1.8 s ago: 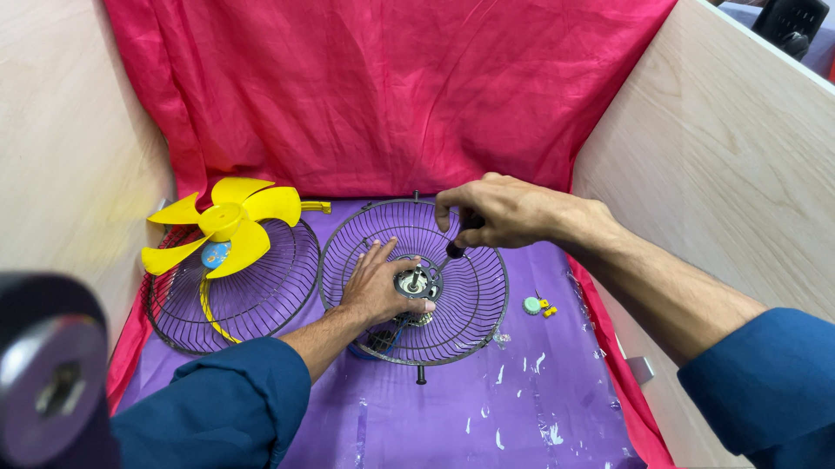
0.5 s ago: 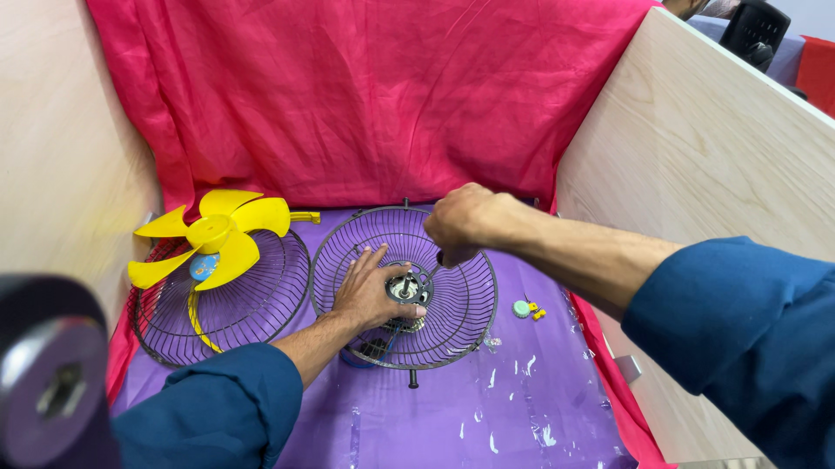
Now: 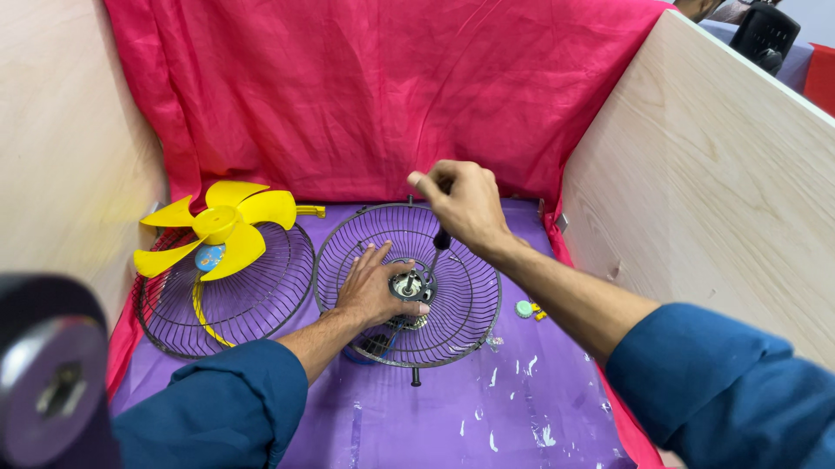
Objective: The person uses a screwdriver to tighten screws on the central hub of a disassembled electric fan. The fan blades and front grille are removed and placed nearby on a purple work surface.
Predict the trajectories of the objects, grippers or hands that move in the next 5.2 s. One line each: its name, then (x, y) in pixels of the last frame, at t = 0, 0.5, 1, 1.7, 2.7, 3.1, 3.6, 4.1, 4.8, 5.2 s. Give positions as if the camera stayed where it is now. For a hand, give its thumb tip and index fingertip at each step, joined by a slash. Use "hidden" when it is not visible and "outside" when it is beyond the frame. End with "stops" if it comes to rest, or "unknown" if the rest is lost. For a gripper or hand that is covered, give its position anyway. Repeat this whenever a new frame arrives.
right hand: (414, 175)/(431, 189) (437, 152)/(446, 206) (437, 169)/(453, 202) (465, 166)/(466, 200) (459, 159)/(450, 202) (451, 157)/(443, 195) (462, 159)/(455, 181) (467, 158)/(462, 181) (461, 171)/(464, 202) (475, 158)/(466, 191)

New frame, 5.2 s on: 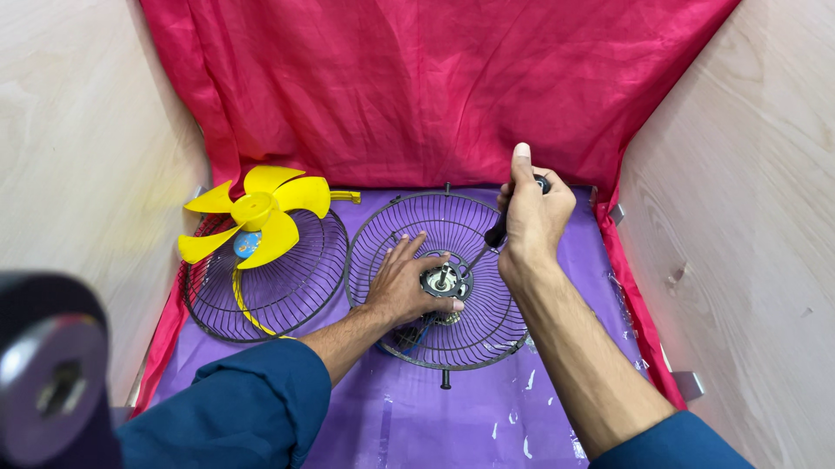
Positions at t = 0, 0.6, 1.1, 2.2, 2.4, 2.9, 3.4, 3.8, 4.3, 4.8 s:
black-handled screwdriver: (496, 234) (484, 233) (476, 232) (482, 232) (478, 239) (480, 239) (481, 236) (486, 232) (472, 232) (477, 241)
right hand: (521, 143)/(508, 181) (501, 138)/(490, 181) (482, 142)/(479, 184) (500, 140)/(493, 183) (483, 146)/(488, 196) (488, 153)/(488, 196) (504, 146)/(491, 187) (506, 151)/(500, 185) (467, 156)/(469, 190) (478, 168)/(487, 206)

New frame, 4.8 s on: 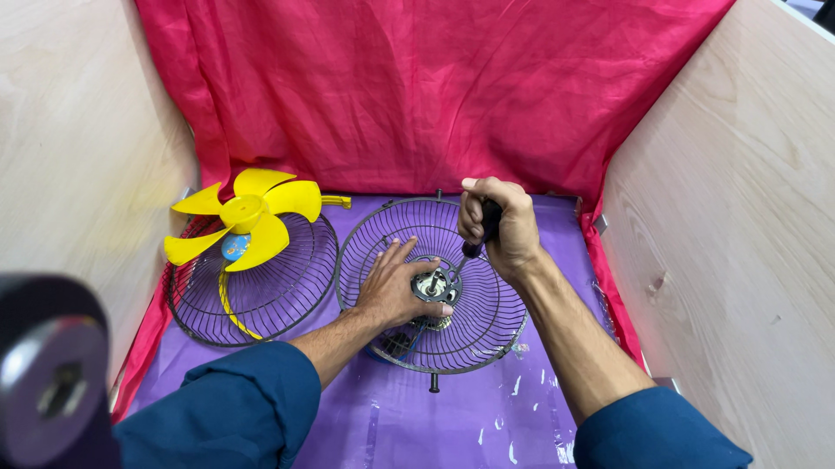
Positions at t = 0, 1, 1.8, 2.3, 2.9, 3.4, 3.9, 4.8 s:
right hand: (475, 174)/(482, 212) (452, 177)/(477, 218) (487, 148)/(481, 185) (501, 159)/(494, 193) (492, 153)/(486, 192) (513, 146)/(497, 185) (503, 144)/(490, 188) (457, 161)/(485, 202)

